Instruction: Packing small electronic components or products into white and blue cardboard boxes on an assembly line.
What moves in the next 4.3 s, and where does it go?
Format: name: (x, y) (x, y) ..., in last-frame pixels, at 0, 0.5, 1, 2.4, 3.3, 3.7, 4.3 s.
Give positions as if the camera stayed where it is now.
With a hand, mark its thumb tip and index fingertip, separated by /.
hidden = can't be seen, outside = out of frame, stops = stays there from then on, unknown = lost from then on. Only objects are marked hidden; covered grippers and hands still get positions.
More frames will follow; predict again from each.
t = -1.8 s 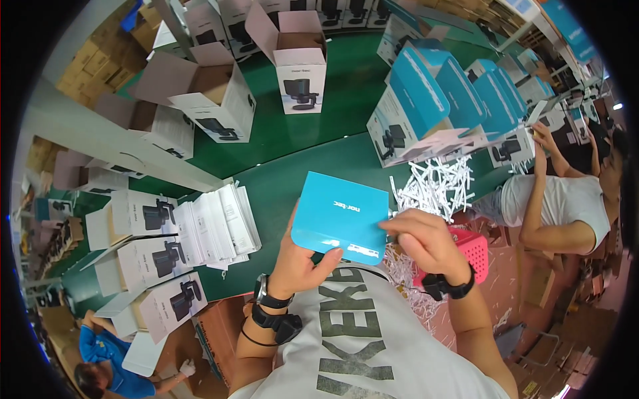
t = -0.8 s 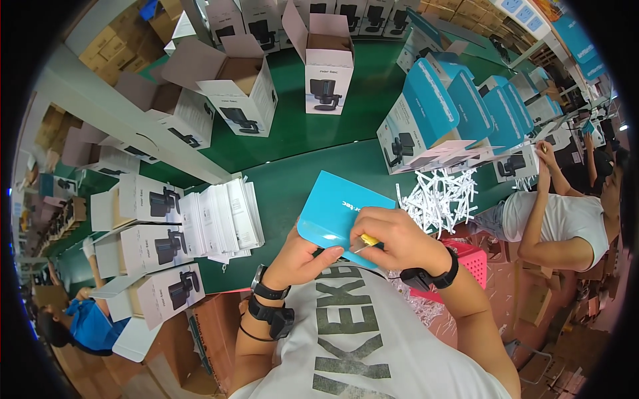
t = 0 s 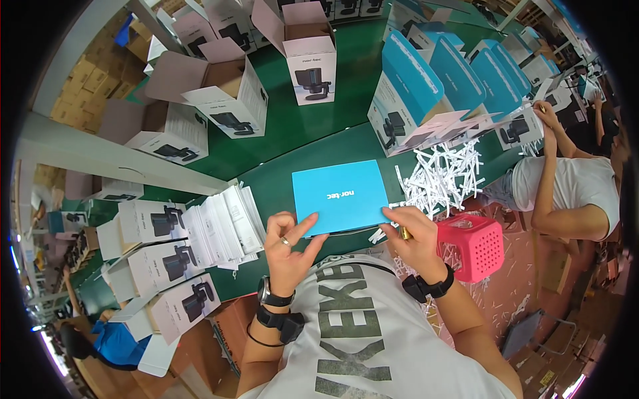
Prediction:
white and blue product box: (340, 198) (341, 198) (340, 196) (332, 185) (349, 60) stops
white and blue product box: (231, 97) (231, 97) (231, 97) (231, 97) (231, 97) (267, 111) (351, 190)
small yellow-handled tool: (403, 232) (395, 240) hidden (390, 213) (385, 217) (386, 190) hidden
left hand: (325, 244)/(312, 213) (331, 242)/(331, 213) (355, 234)/(357, 189) (334, 221)/(331, 171) (315, 59)/(308, 39) (236, 149)/(256, 132) (213, 236)/(194, 238)
right hand: (382, 230)/(384, 209) (383, 230)/(380, 215) (375, 229)/(366, 218) (379, 201)/(373, 191) (377, 214)/(372, 207) (371, 196)/(372, 178) (380, 185)/(379, 174)

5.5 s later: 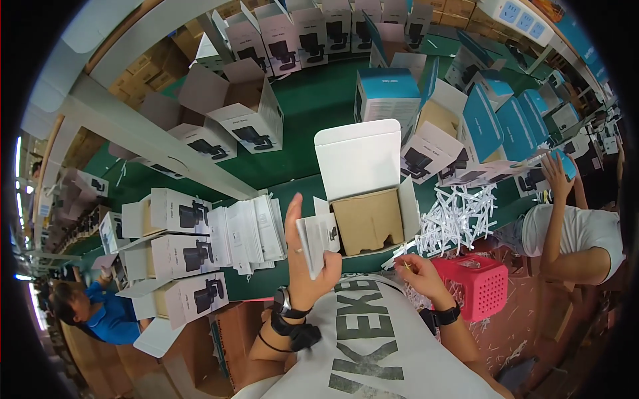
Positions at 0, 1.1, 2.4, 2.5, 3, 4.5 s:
small yellow-handled tool: (408, 267) (416, 205) (418, 211) (453, 248) (419, 199) (357, 204)
left hand: (332, 249)/(312, 215) (373, 257)/(388, 219) (375, 260)/(388, 219) (375, 260)/(387, 220) (376, 259)/(387, 220) (370, 263)/(381, 239)
right hand: (397, 270)/(395, 264) (409, 203)/(414, 197) (404, 219)/(407, 217) (428, 241)/(430, 240) (411, 198)/(416, 191) (356, 207)/(355, 198)

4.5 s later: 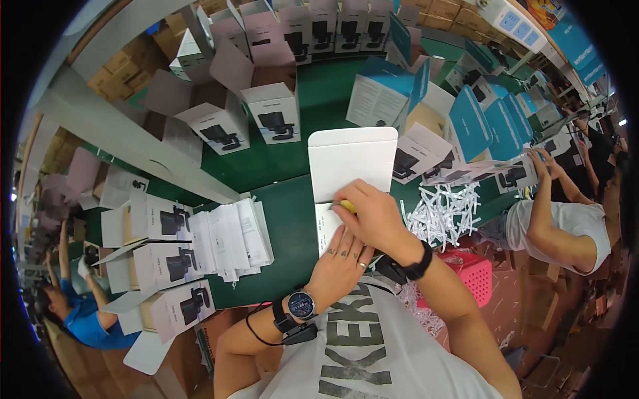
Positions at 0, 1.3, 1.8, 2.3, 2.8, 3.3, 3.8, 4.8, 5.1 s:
white and blue product box: (349, 219) (342, 228) (341, 254) (344, 236) (348, 234) (356, 230) (352, 232) (332, 211) (229, 138)
small yellow-handled tool: (346, 206) (405, 251) (375, 251) (342, 250) (397, 277) (396, 273) hidden hidden hidden
left hand: (359, 265)/(370, 240) (348, 270)/(353, 237) (341, 267)/(343, 244) (340, 268)/(343, 238) (333, 267)/(327, 235) (340, 274)/(342, 243) (372, 264)/(374, 218) (342, 249)/(321, 204) (250, 133)/(210, 132)
right hand: (345, 209)/(344, 201) (400, 245)/(385, 237) (314, 239)/(307, 232) (340, 264)/(337, 252) (373, 279)/(380, 251) (385, 263)/(387, 248) (383, 261)/(382, 249) (401, 234)/(397, 227) (420, 241)/(416, 238)

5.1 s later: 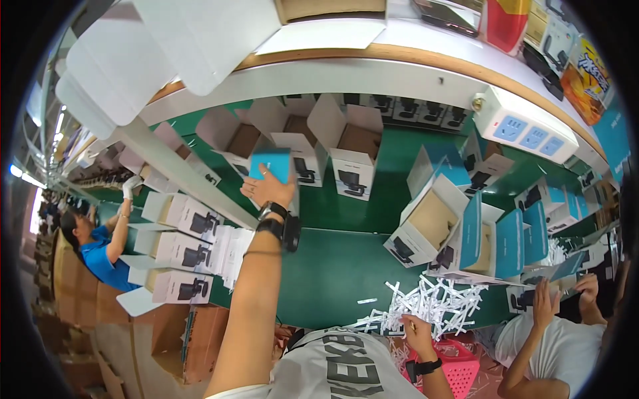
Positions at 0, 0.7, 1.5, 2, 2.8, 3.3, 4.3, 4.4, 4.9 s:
white and blue product box: (355, 158) (355, 177) (316, 272) (308, 266) (307, 270) (303, 269) (300, 275) (301, 275) (300, 269)
small yellow-handled tool: hidden (384, 301) (386, 305) (382, 314) (369, 277) (365, 274) (378, 283) (372, 287) hidden
folded white paper leaflet: hidden hidden (235, 251) (274, 279) hidden hidden hidden hidden hidden
left hand: (292, 178)/(261, 165) (333, 183)/(338, 180) (241, 261)/(236, 263) (281, 281)/(262, 252) (326, 294)/(309, 255) (337, 312)/(331, 269) (346, 309)/(337, 268) (346, 311)/(337, 268) (333, 312)/(328, 276)
right hand: (407, 322)/(405, 318) (373, 301)/(374, 293) (374, 308)/(377, 294) (375, 316)/(376, 306) (357, 276)/(362, 263) (359, 271)/(366, 263) (367, 279)/(371, 276) (363, 283)/(367, 279) (399, 310)/(406, 303)

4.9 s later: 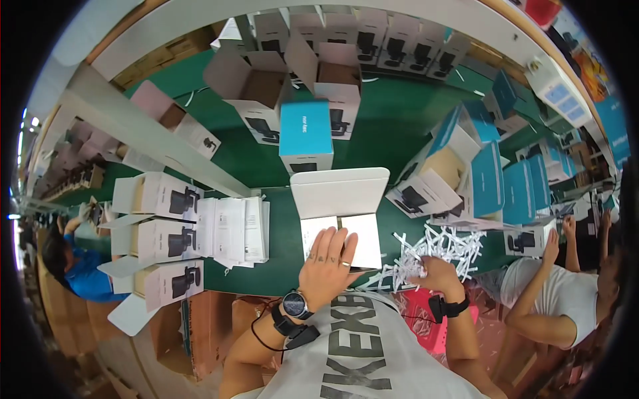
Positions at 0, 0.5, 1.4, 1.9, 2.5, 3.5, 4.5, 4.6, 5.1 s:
white and blue product box: (339, 237) (343, 235) (342, 235) (334, 235) (332, 238) (346, 259) (335, 262) stops
small yellow-handled tool: hidden hidden (332, 240) (353, 238) (382, 236) (339, 251) (335, 258) (330, 248) (332, 256)
white tape backing strip: hidden hidden (321, 240) (330, 241) (342, 242) hidden hidden hidden hidden
left hand: (361, 276)/(356, 238) (350, 273)/(358, 250) (347, 280)/(350, 266) (352, 271)/(355, 254) (348, 271)/(355, 250) (339, 277)/(338, 252) stops
right hand: (420, 263)/(424, 255) (325, 224)/(327, 219) (323, 248)/(318, 230) (325, 224)/(326, 220) (361, 236)/(366, 228) (338, 258)/(329, 248) (326, 264)/(322, 260) (323, 258)/(320, 254) (325, 266)/(322, 262)

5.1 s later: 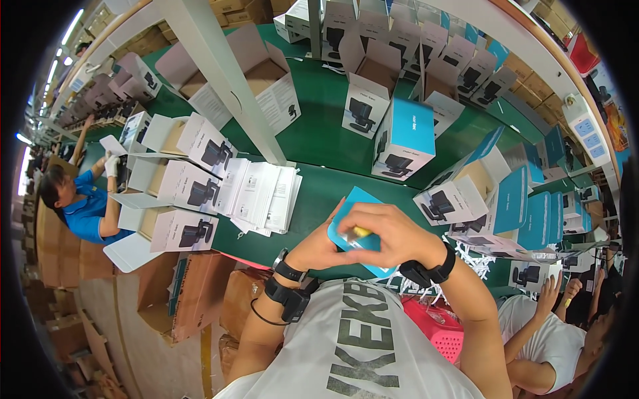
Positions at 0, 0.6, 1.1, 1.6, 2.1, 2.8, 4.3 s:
white and blue product box: (364, 231) (375, 238) (377, 237) (371, 235) (378, 230) (319, 94) (506, 109)
small yellow-handled tool: (359, 231) (419, 283) (410, 284) hidden hidden hidden (569, 306)
left hand: (360, 258)/(363, 233) (355, 267)/(355, 219) (350, 265)/(358, 238) (377, 271)/(401, 237) (373, 258)/(394, 212) (325, 87)/(305, 67) unknown
right hand: (351, 240)/(348, 235) (400, 286)/(409, 255) (398, 274)/(406, 259) (391, 274)/(393, 262) (391, 264)/(394, 253) (409, 283)/(405, 281) (532, 352)/(540, 347)

